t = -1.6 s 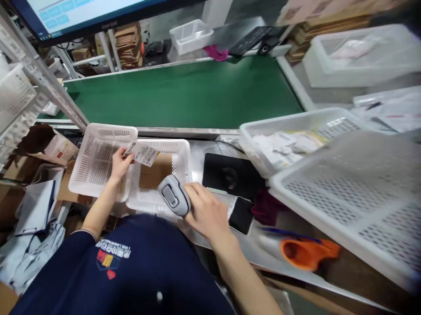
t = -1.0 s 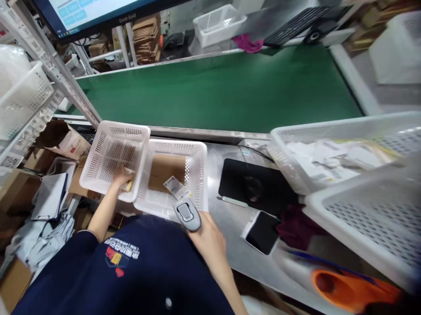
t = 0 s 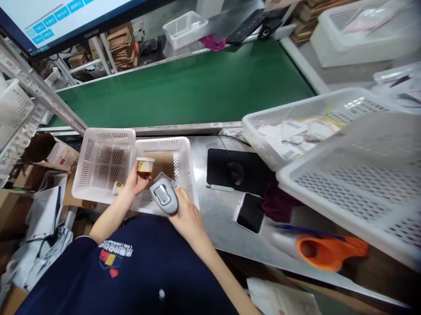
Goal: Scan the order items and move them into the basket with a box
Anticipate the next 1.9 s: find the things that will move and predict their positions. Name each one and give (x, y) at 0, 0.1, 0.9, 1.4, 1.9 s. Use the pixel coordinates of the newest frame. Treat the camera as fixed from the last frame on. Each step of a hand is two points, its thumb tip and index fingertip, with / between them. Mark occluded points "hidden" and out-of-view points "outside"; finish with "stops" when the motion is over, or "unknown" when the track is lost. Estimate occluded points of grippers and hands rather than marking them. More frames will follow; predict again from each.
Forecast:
gray barcode scanner: (164, 196) (163, 195) (179, 206) (163, 201) (168, 191)
small jar with yellow label: (145, 167) (149, 167) (159, 179) (159, 179) hidden
small jar with yellow label: (118, 187) (118, 187) (120, 177) (121, 171) (130, 164)
left hand: (139, 158)/(150, 164) (143, 160)/(150, 165) (130, 179)/(126, 166) (122, 178)/(119, 166) (129, 161)/(134, 158)
right hand: (169, 206)/(167, 198) (168, 206)/(166, 198) (175, 213)/(177, 209) (162, 209)/(163, 203) (163, 199)/(165, 192)

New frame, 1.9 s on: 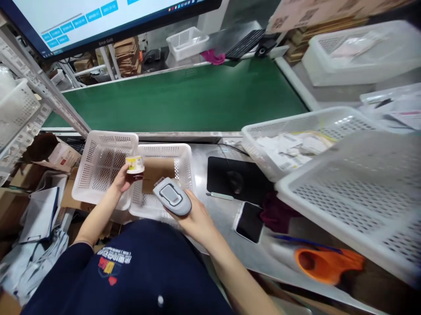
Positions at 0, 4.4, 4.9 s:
gray barcode scanner: (172, 197) (171, 195) (207, 219)
flat white box with yellow mark: hidden (153, 163) (166, 201)
left hand: (133, 164)/(137, 162) (149, 159)/(149, 159) (120, 173)/(118, 175)
right hand: (167, 204)/(169, 197) (183, 208)/(174, 192) (204, 227)/(205, 212)

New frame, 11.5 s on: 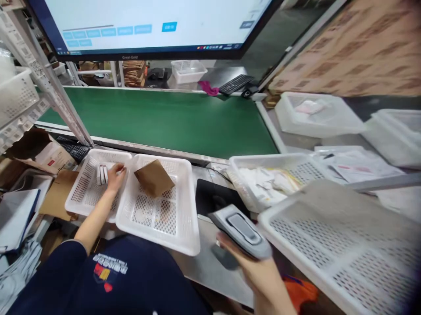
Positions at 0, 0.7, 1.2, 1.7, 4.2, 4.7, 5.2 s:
gray barcode scanner: hidden (193, 223) (204, 233) (221, 213) (160, 224) (163, 223) (173, 234)
flat white box with yellow mark: hidden (180, 195) (177, 237) (177, 237) hidden hidden hidden
flattened brown cardboard box: (154, 179) (154, 179) (155, 178) (172, 186) (146, 204) stops
slim white product box: hidden hidden hidden hidden (110, 181) (138, 187) (155, 183)
left hand: (127, 169)/(126, 170) (146, 190)/(150, 189) (148, 189)/(145, 184) (166, 189)/(164, 186) (111, 192)/(110, 191) (138, 202)/(129, 202) (107, 180)/(105, 179)

